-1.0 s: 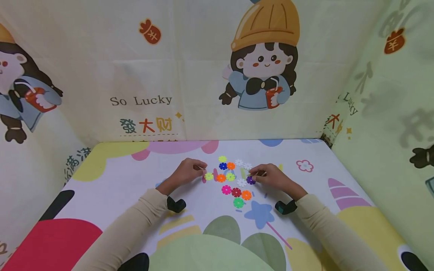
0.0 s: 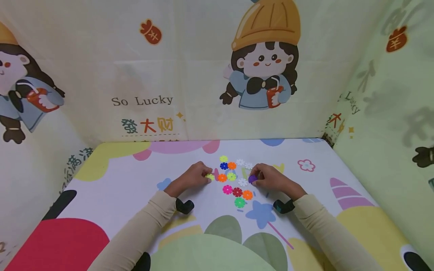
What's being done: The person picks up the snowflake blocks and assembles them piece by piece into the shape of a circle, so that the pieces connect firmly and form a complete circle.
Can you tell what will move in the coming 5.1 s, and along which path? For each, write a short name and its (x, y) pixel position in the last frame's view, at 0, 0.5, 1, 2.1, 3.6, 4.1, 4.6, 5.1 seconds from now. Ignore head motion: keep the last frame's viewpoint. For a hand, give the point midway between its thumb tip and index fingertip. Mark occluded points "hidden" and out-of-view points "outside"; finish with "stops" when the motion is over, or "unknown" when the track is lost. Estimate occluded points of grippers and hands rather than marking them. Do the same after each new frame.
yellow-green snowflake block: (210, 177) (210, 177) (221, 183) (230, 184) (227, 185) (232, 184) (230, 184) (227, 187)
purple snowflake block: (252, 179) (256, 179) (251, 182) (239, 182) (234, 182) (238, 179) (233, 175) (226, 180)
left hand: (211, 179) (211, 178) (222, 182) (230, 182) stops
right hand: (253, 182) (256, 182) (253, 185) (243, 184) (237, 186) (239, 184) (245, 186) (242, 183)

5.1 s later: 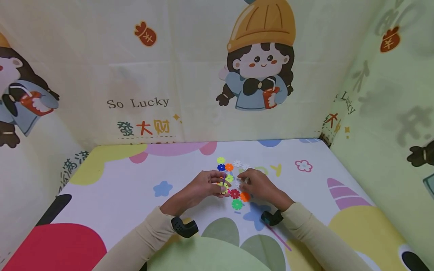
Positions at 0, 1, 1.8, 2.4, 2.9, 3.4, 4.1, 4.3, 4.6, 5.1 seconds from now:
yellow-green snowflake block: (224, 189) (221, 193) (222, 196) (220, 190) (219, 193) (219, 194) (218, 191) (219, 191) (217, 195) (216, 193)
white snowflake block: hidden (241, 184) (243, 182) (244, 180) (239, 176) (234, 179) (232, 180) (233, 180) (230, 180) (228, 181)
right hand: (239, 185) (241, 185) (243, 185) (243, 179) (238, 176) (234, 178) (234, 178) (234, 179) (231, 180) (229, 180)

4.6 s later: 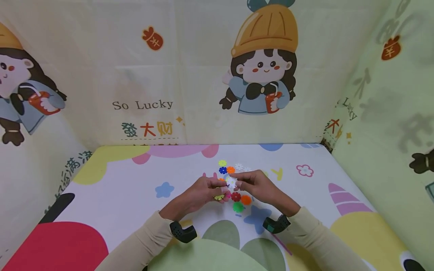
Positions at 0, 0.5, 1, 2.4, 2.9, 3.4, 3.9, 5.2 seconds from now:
yellow-green snowflake block: (219, 196) (217, 195) (211, 191) (209, 199) (209, 201) (210, 202) (207, 194) (213, 202)
purple snowflake block: (225, 186) (220, 185) (216, 183) (211, 191) (212, 192) (213, 193) (209, 185) (218, 194)
white snowflake block: (232, 182) (230, 183) (219, 177) (215, 183) (217, 184) (218, 185) (212, 178) (222, 188)
orange snowflake block: (246, 200) (246, 200) (246, 200) (246, 200) (246, 200) (246, 200) (247, 199) (238, 187)
left hand: (228, 189) (226, 190) (215, 180) (216, 184) (217, 187) (219, 188) (214, 180) (222, 190)
right hand: (233, 182) (231, 182) (237, 189) (246, 203) (245, 202) (245, 202) (248, 200) (241, 189)

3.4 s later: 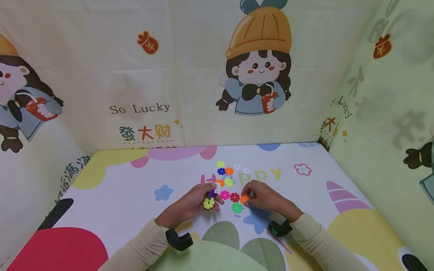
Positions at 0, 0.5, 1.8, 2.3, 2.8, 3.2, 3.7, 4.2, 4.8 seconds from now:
yellow-green snowflake block: (209, 203) (205, 195) (212, 203) (213, 205) (212, 203) (209, 204) (209, 205) (201, 203) (205, 209)
purple snowflake block: (212, 194) (207, 186) (217, 195) (219, 197) (217, 195) (215, 196) (214, 197) (205, 195) (205, 200)
white snowflake block: (216, 186) (210, 179) (221, 189) (224, 192) (223, 191) (220, 193) (219, 192) (210, 190) (208, 193)
orange snowflake block: (244, 199) (245, 199) (236, 187) (231, 187) (230, 187) (228, 189) (227, 188) (216, 184) (212, 185)
left hand: (218, 189) (212, 180) (220, 191) (224, 192) (223, 191) (221, 191) (219, 192) (213, 185) (212, 183)
right hand: (244, 202) (246, 200) (239, 189) (234, 189) (232, 191) (230, 193) (228, 193) (233, 193) (232, 198)

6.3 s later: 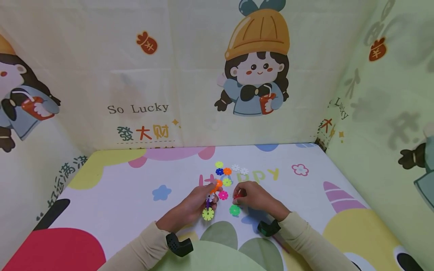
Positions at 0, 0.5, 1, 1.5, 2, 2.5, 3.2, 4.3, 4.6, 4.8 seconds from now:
dark red snowflake block: (238, 195) (237, 188) (234, 181) (227, 185) (225, 186) (225, 191) (217, 186) (216, 186) (216, 189) (217, 190)
green snowflake block: (235, 211) (235, 211) (235, 211) (235, 211) (235, 211) (235, 211) (235, 211) (234, 208) (233, 206) (232, 199)
right hand: (234, 202) (236, 190) (235, 183) (229, 186) (225, 188) (225, 191) (232, 201) (233, 211) (232, 207) (232, 202)

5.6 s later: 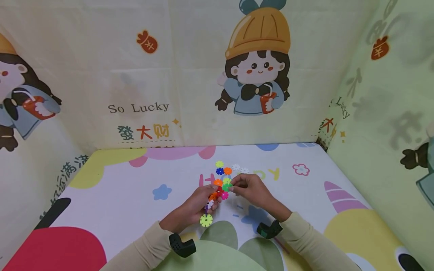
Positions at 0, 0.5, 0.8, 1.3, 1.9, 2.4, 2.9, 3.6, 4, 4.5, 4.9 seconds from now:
yellow-green snowflake block: (206, 221) (204, 221) (203, 221) (213, 222) (214, 222) (212, 223) (212, 225) (214, 227) stops
purple snowflake block: (207, 211) (206, 212) (205, 211) (209, 213) (208, 213) (207, 215) (208, 216) (209, 217) stops
white snowflake block: (210, 204) (209, 205) (207, 205) (205, 206) (205, 207) (203, 209) (204, 209) (206, 211) (206, 213) stops
orange snowflake block: (214, 196) (213, 198) (211, 198) (207, 198) (205, 198) (204, 200) (205, 200) (207, 202) stops
dark red snowflake block: (219, 191) (217, 193) (217, 194) (208, 191) (208, 193) (208, 194) (209, 195) (211, 196) stops
green snowflake block: (227, 187) (224, 189) (223, 189) (216, 183) (212, 183) (214, 185) (216, 186) (218, 188) (217, 190) hidden hidden
pink snowflake block: (224, 195) (224, 195) (224, 195) (224, 195) (222, 194) (223, 194) (226, 183) (224, 183) stops
left hand: (219, 189) (218, 191) (217, 191) (209, 184) (213, 182) (214, 186) (216, 188) (219, 190) (218, 192) (219, 192) (218, 188)
right hand: (230, 190) (227, 194) (226, 195) (227, 193) (221, 197) (224, 196) (228, 183) stops

